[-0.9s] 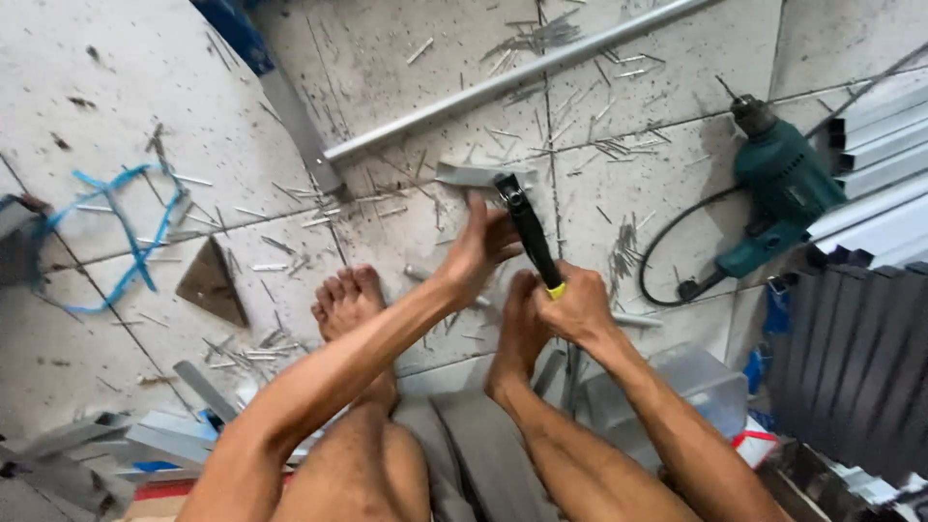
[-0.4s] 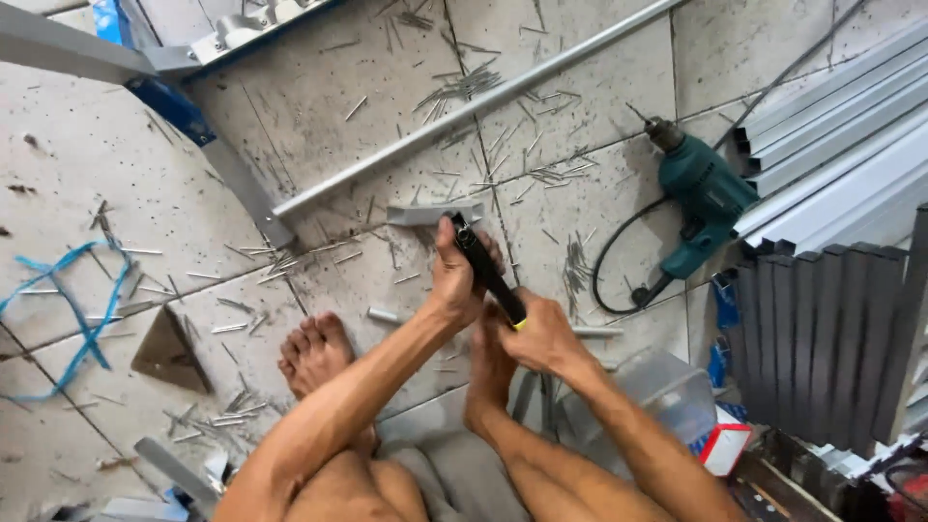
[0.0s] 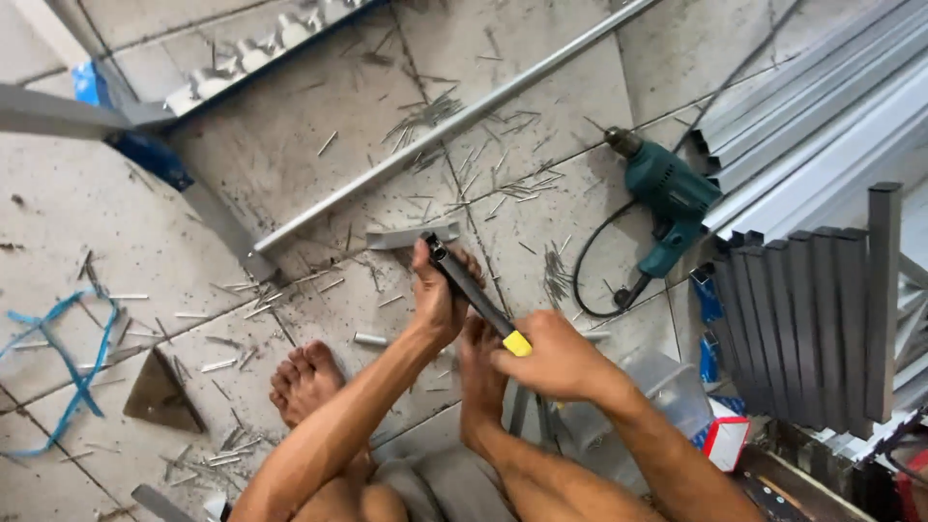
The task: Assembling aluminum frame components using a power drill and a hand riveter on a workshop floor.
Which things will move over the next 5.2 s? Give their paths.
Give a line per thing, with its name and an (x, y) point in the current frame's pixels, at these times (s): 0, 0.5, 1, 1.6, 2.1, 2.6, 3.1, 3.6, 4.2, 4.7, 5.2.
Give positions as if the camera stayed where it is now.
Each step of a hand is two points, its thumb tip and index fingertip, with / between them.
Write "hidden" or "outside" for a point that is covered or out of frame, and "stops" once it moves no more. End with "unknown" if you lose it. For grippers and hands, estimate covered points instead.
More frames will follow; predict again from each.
black hand riveter with yellow grips: (467, 287) (465, 276) (477, 289) (523, 300) (521, 295) (462, 315) (423, 323) (422, 325) (415, 321) (406, 322) (417, 321)
small blind rivet: hidden hidden hidden hidden hidden hidden (534, 281) (440, 279) (438, 278) (425, 287) (425, 279)
left hand: (407, 236)/(458, 260) (408, 238)/(459, 262) (418, 239)/(467, 261) (527, 274)/(538, 268) (543, 309)/(517, 302) (470, 353)/(447, 325) (417, 348)/(402, 326) (415, 353)/(402, 334) (416, 341)/(397, 326) (409, 343)/(388, 329) (415, 350)/(392, 332)
right hand: (495, 350)/(511, 344) (489, 332)/(507, 331) (496, 332)/(506, 327) (506, 351)/(521, 367) (594, 360)/(597, 355) (480, 337)/(495, 308) (548, 281)/(550, 265) (460, 302)/(444, 295) (449, 296)/(438, 290) (437, 301)/(430, 290) (429, 273)/(436, 264)

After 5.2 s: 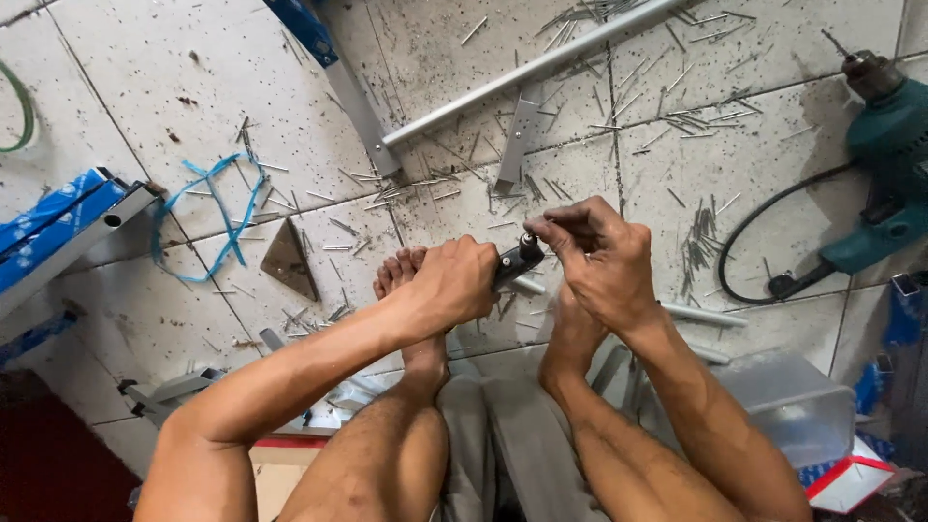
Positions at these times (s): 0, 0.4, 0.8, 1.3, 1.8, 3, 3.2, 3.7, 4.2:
black hand riveter with yellow grips: (503, 270) (503, 274) (560, 258) (594, 202) (588, 185) (592, 228) (596, 219) (611, 226) (618, 237)
short aluminum bracket piece: (518, 145) (518, 145) (518, 145) (532, 139) (529, 143) (518, 165) stops
small blind rivet: (528, 232) (528, 201) (529, 169) (529, 137) hidden hidden hidden hidden hidden
left hand: (493, 297)/(476, 274) (520, 300)/(484, 274) (587, 236)/(567, 203) (524, 161)/(522, 132) (525, 156)/(527, 134) (537, 162)/(590, 187) (543, 158)/(598, 188) (561, 160)/(609, 191) (560, 166)/(608, 201)
right hand: (535, 226)/(545, 218) (522, 226)/(529, 228) (537, 303)/(539, 273) (584, 234)/(604, 203) (598, 220)/(610, 187) (585, 291)/(632, 244) (599, 276)/(616, 279) (599, 293)/(619, 274) (614, 301)/(653, 292)

